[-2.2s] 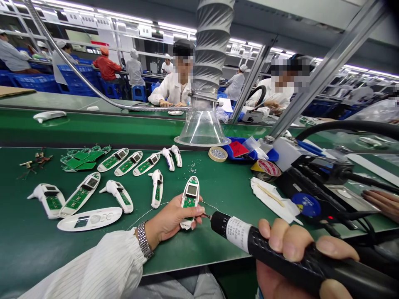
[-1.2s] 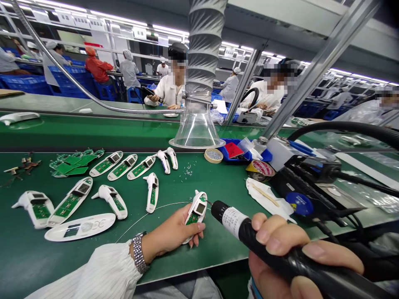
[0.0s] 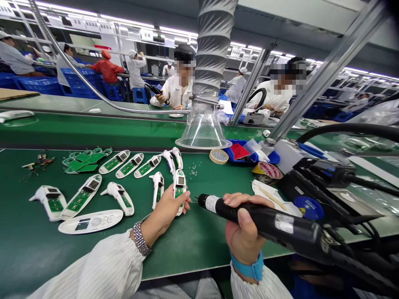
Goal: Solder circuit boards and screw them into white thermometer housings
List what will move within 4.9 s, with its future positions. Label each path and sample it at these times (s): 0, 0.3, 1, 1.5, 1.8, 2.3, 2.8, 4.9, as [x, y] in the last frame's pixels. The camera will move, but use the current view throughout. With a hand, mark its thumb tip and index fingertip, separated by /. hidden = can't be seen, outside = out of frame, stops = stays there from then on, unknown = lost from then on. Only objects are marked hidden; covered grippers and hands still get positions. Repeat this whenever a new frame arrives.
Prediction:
white thermometer housing with circuit board: [180, 191] [180, 192] [184, 199] [186, 199] [189, 204] [198, 218] [198, 219] [233, 172]
black electric screwdriver: [268, 223] [276, 230] [290, 245] [296, 241] [306, 249] [304, 260] [299, 259] hidden
left hand: [192, 191]/[187, 190] [194, 193]/[188, 190] [198, 201]/[194, 195] [204, 207]/[199, 199] [205, 204]/[202, 204] [212, 225]/[204, 222] [212, 225]/[205, 220] [225, 185]/[229, 179]
right hand: [240, 208]/[251, 201] [262, 218]/[272, 209] [290, 238]/[292, 223] [311, 235]/[301, 219] [336, 253]/[321, 232] [313, 269]/[323, 249] [300, 265]/[310, 252] unknown

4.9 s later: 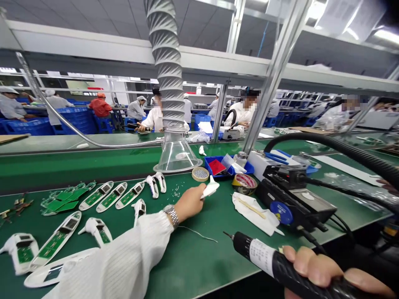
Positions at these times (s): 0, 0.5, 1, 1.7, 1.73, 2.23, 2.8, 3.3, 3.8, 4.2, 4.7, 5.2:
white thermometer housing with circuit board: [209, 189] [200, 208] [150, 268] [138, 287] [137, 288] [126, 289] [125, 290] [127, 286] [144, 269] [149, 263] [148, 265] [152, 260]
black electric screwdriver: hidden [304, 257] [235, 228] stops
left hand: [204, 202]/[206, 195] [218, 217]/[209, 207] [162, 277]/[168, 256] [159, 294]/[154, 275] [157, 295]/[152, 277] [128, 282]/[141, 276] [126, 287]/[139, 279] [127, 286]/[142, 277] [146, 278]/[163, 254] [151, 259]/[166, 253] [150, 261]/[163, 256] [157, 262]/[170, 253]

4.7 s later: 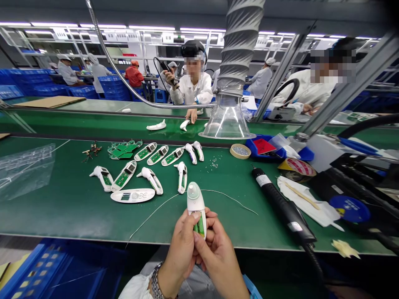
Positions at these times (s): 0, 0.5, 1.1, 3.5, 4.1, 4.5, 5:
white thermometer housing with circuit board: [196, 213] [201, 210] [261, 180] [277, 181] stops
thin solder wire: [176, 194] [176, 194] [176, 194] [240, 192] stops
left hand: [199, 211]/[207, 211] [208, 212]/[213, 210] [229, 206]/[232, 195] [263, 181]/[259, 186] stops
right hand: [194, 230]/[198, 225] [201, 230]/[197, 226] [287, 186]/[272, 179] [320, 188]/[315, 198] [317, 189]/[312, 198] [326, 188]/[320, 198] [323, 187]/[316, 197]

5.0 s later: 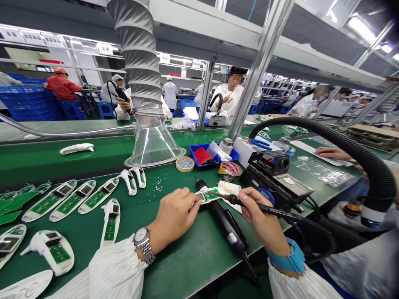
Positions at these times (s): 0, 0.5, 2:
black soldering iron: [247, 203] [251, 190] [247, 189]
right hand: [239, 192]/[239, 200] [252, 173]/[245, 189] [243, 175]/[242, 189]

